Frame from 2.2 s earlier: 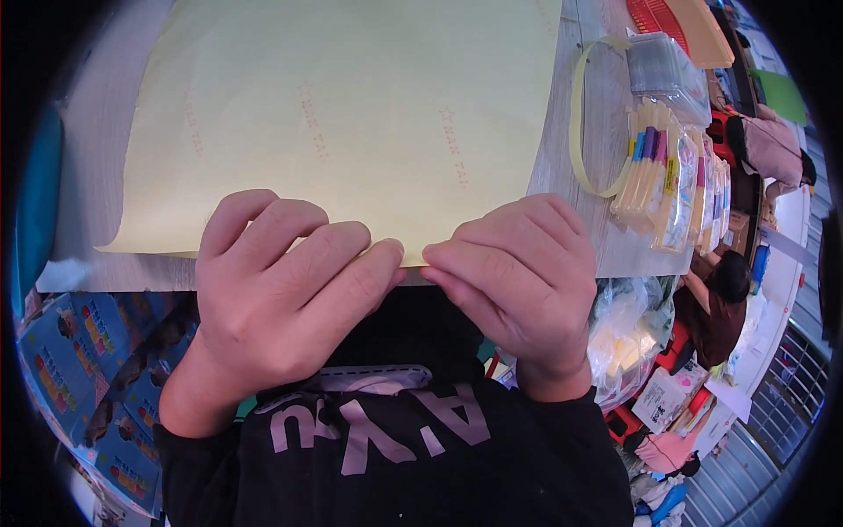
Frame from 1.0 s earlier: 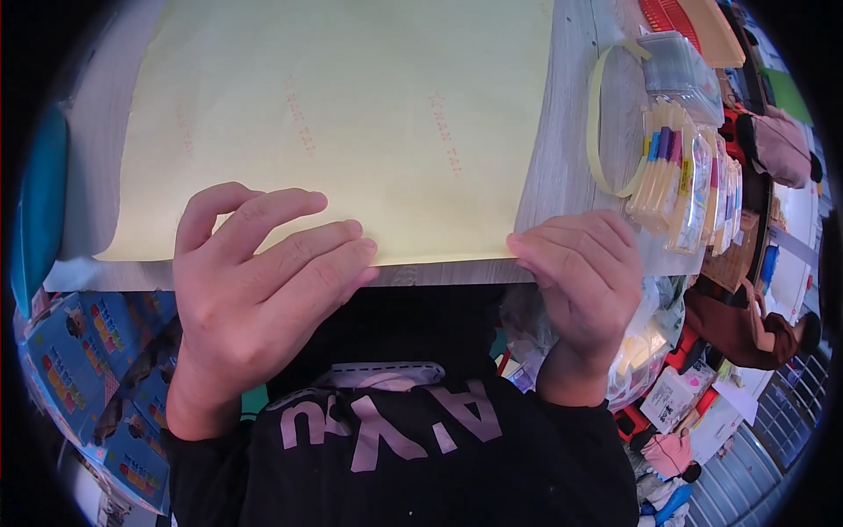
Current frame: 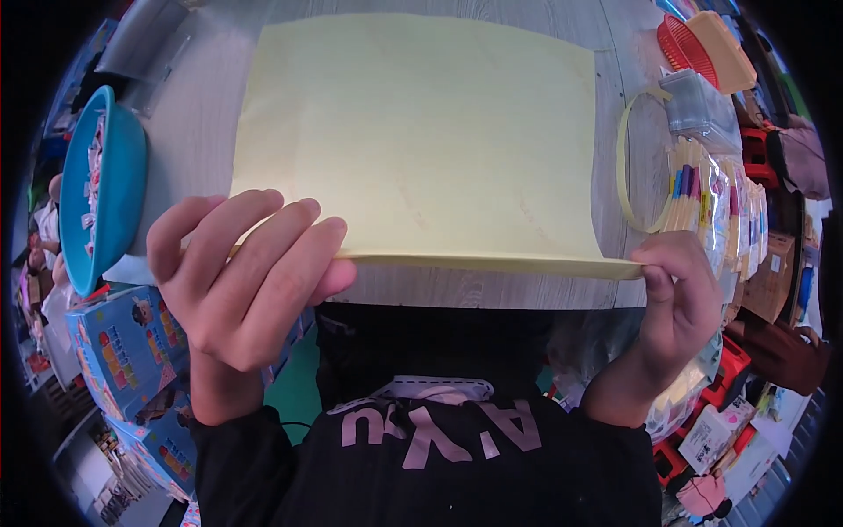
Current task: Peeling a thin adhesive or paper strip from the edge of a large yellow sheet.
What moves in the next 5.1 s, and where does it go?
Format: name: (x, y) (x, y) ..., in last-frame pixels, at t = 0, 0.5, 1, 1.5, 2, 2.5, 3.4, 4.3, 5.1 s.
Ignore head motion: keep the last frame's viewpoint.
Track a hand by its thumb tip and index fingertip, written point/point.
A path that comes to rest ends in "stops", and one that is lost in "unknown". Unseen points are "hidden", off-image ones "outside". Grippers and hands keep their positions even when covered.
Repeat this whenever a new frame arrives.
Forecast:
large yellow paper sheet: (419, 148) (430, 129) (431, 119) (419, 118) (420, 122) (417, 124) (418, 132) (419, 116) (399, 136)
left hand: (366, 253)/(324, 230) (407, 227)/(355, 192) (440, 246)/(389, 217) (389, 242)/(327, 194) (372, 254)/(313, 217) (387, 258)/(323, 233) (391, 257)/(332, 213) (382, 281)/(306, 201) (325, 314)/(269, 272)
right hand: (637, 263)/(642, 254) (592, 233)/(607, 203) (490, 249)/(511, 231) (505, 227)/(527, 217) (477, 267)/(489, 235) (458, 266)/(466, 246) (460, 245)/(479, 231) (462, 255)/(470, 229) (447, 287)/(464, 264)

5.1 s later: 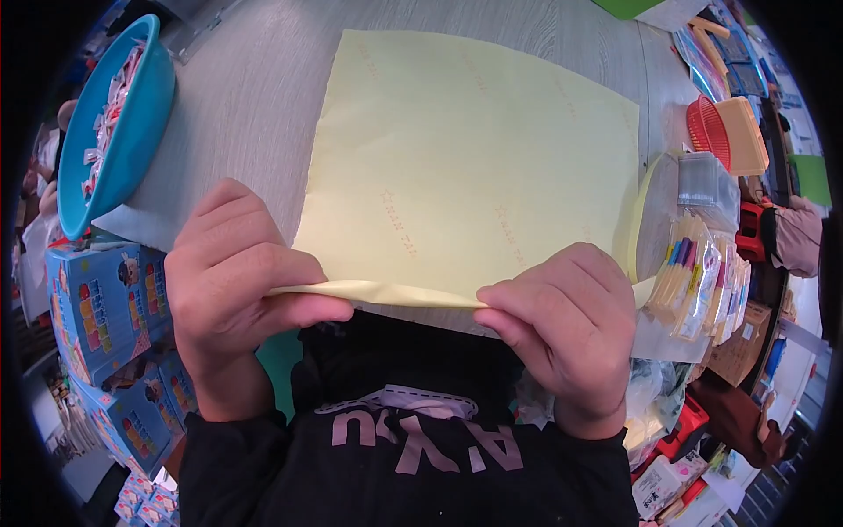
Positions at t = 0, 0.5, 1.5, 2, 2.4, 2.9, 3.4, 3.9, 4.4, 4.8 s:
large yellow paper sheet: (472, 169) (477, 176) (470, 166) (472, 160) (470, 166) (466, 171) (467, 167) (457, 178) stops
left hand: (360, 323)/(305, 268) (411, 325)/(371, 268) (391, 321)/(345, 272) (357, 293)/(333, 269) (370, 286)/(365, 265) (368, 286)/(361, 270) (349, 303)/(349, 289) (392, 342)/(405, 326) (383, 313)/(394, 299) (376, 315)/(387, 303)
right hand: (479, 317)/(501, 299) (476, 318)/(494, 305) (472, 322)/(489, 308) (470, 313)/(472, 298) (465, 309)/(464, 295) (462, 305)/(463, 293) (467, 300)/(454, 280) (454, 300)/(450, 277) (451, 300)/(453, 278) (451, 294)/(457, 279)

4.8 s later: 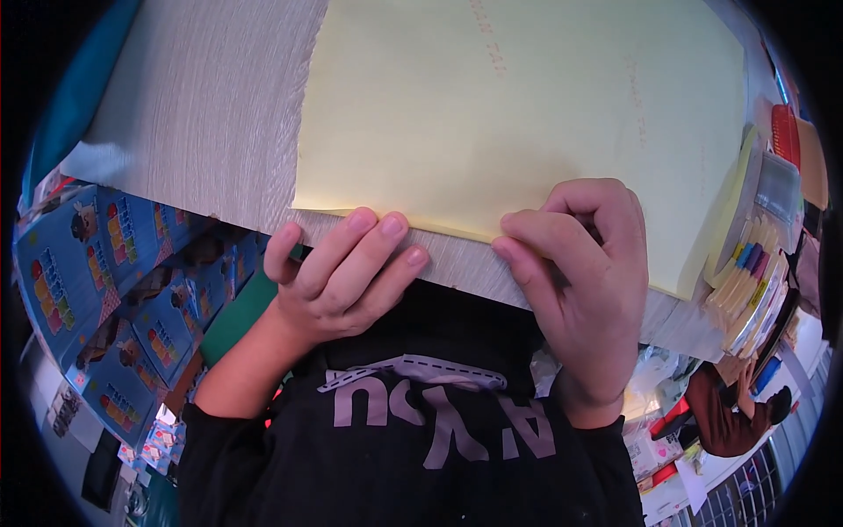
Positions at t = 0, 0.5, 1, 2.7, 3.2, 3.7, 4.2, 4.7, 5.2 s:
large yellow paper sheet: (540, 95) (544, 94) (550, 91) (529, 91) (524, 68) (529, 16) (509, 27) (547, 19) hidden
left hand: (394, 261)/(412, 250) (343, 250)/(363, 212) (369, 255)/(392, 220) (260, 212)/(252, 163) (249, 211)/(237, 159) (257, 222)/(242, 163) (246, 224)/(229, 168) (285, 210)/(270, 203) unknown
right hand: (508, 250)/(522, 232) (512, 247)/(528, 230) (434, 224)/(467, 195) (634, 268)/(660, 255) (655, 263)/(661, 258) (660, 272)/(660, 257) (643, 276)/(658, 272) (640, 293)/(657, 261) (767, 86)/(719, 43)

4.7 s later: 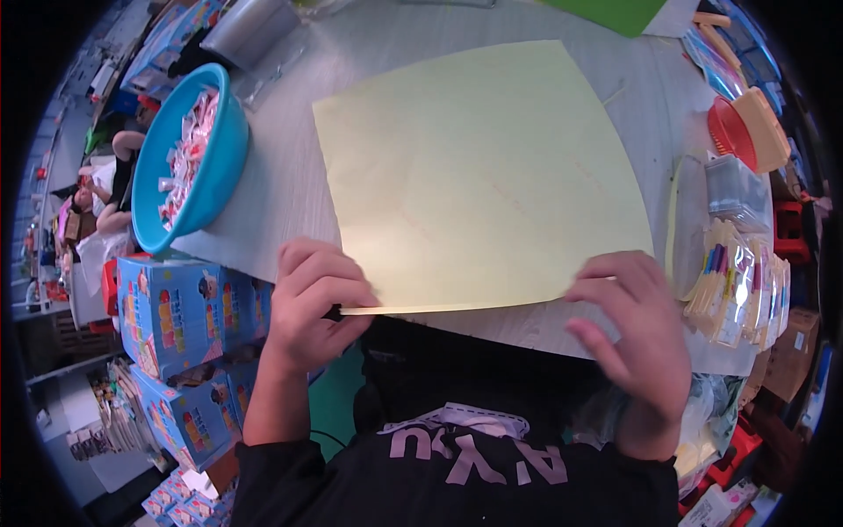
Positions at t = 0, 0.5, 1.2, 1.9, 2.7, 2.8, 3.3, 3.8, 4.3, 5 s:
large yellow paper sheet: (481, 182) (570, 111) (563, 128) (576, 125) (635, 137) (634, 134) (601, 125) stops
left hand: (369, 300)/(364, 292) (509, 128)/(491, 97) (522, 183)/(518, 166) (530, 195)/(528, 194) (527, 181)/(508, 183) (534, 179)/(515, 180) (534, 202)/(526, 195) (535, 204)/(522, 196) (535, 199)/(517, 193) (520, 236)/(518, 202)
right hand: (581, 318)/(585, 294) (584, 154)/(554, 150) (570, 182)/(562, 182) (553, 203)/(555, 196) (537, 205)/(533, 201) (545, 202)/(542, 195) (542, 217)/(542, 212) (545, 230)/(550, 216) (528, 236)/(541, 225) (528, 247)/(542, 243)

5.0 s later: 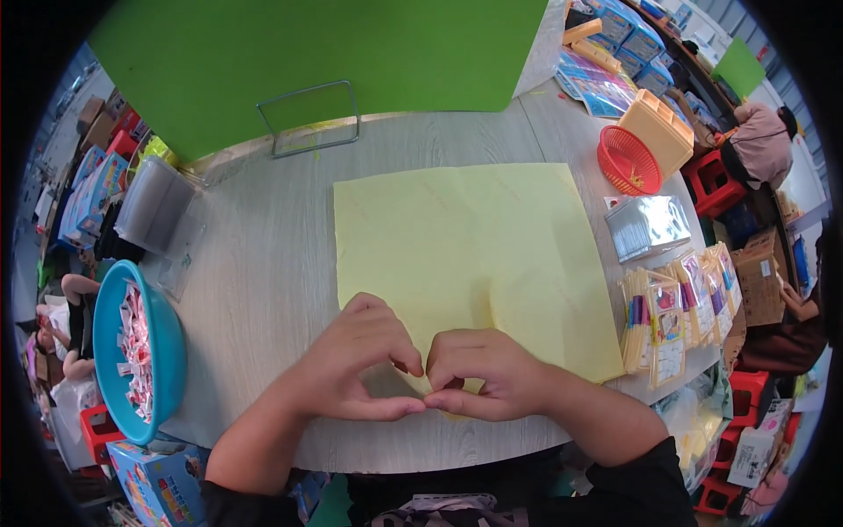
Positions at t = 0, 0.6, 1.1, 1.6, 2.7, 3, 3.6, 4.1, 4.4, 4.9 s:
large yellow paper sheet: (468, 270) (475, 267) (487, 262) (495, 295) (543, 459) (560, 451) (546, 424) (500, 461) (446, 451) (407, 420)
thin yellow paper strip: hidden hidden (422, 384) (397, 385) (315, 396) (346, 369) (328, 364) (403, 288) (545, 384) (543, 336)
left hand: (420, 398)/(410, 374) (411, 399)/(418, 391) (409, 382)/(407, 378) (394, 395)/(390, 385) (353, 476)/(338, 407) (381, 458)/(350, 407) (368, 451)/(326, 398) (384, 453)/(357, 400) (376, 443)/(357, 393) (367, 423)/(346, 365)
right hand: (430, 403)/(442, 395) (427, 412)/(436, 400) (425, 402)/(440, 383) (420, 420)/(421, 397) (369, 473)/(373, 429) (370, 447)/(388, 403) (395, 471)/(412, 430) (421, 474)/(438, 424) (422, 470)/(445, 440) (412, 459)/(448, 430)

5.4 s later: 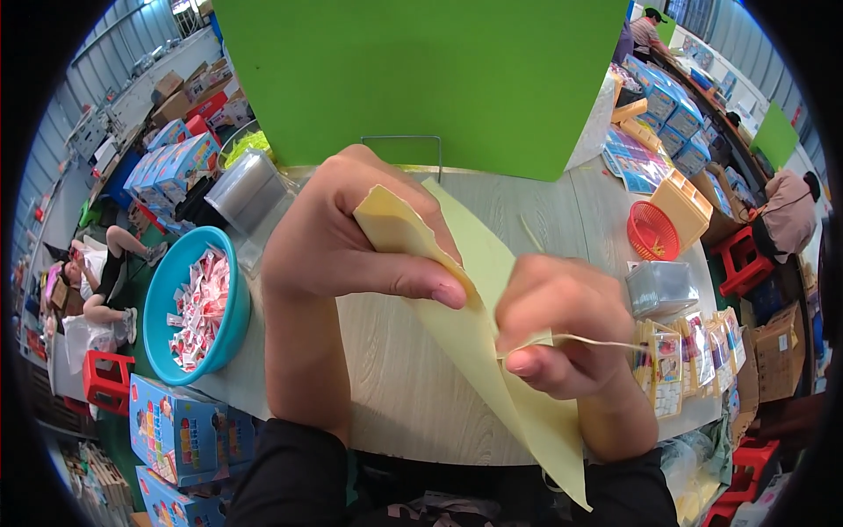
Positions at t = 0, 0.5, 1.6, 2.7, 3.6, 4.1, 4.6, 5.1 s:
large yellow paper sheet: (485, 323) (474, 301) (464, 332) (468, 336) (485, 334) (477, 328) (479, 306) (464, 306)
thin yellow paper strip: (580, 339) (565, 396) (576, 334) (415, 342) (370, 309) (547, 336) (459, 397) (532, 365)
left hand: (452, 307)/(448, 278) (444, 293)/(444, 264) (421, 246)/(412, 233) (394, 225)/(388, 216) (377, 211)/(370, 207) (367, 202)/(357, 200) (357, 192)/(348, 189) (365, 187)/(354, 182)
right hand: (494, 371)/(504, 338) (494, 366)/(500, 348) (475, 339)/(486, 331) (467, 343)/(475, 342) (450, 353)/(464, 349) (439, 353)/(458, 350) (440, 353)/(467, 345) (445, 363)/(455, 351)

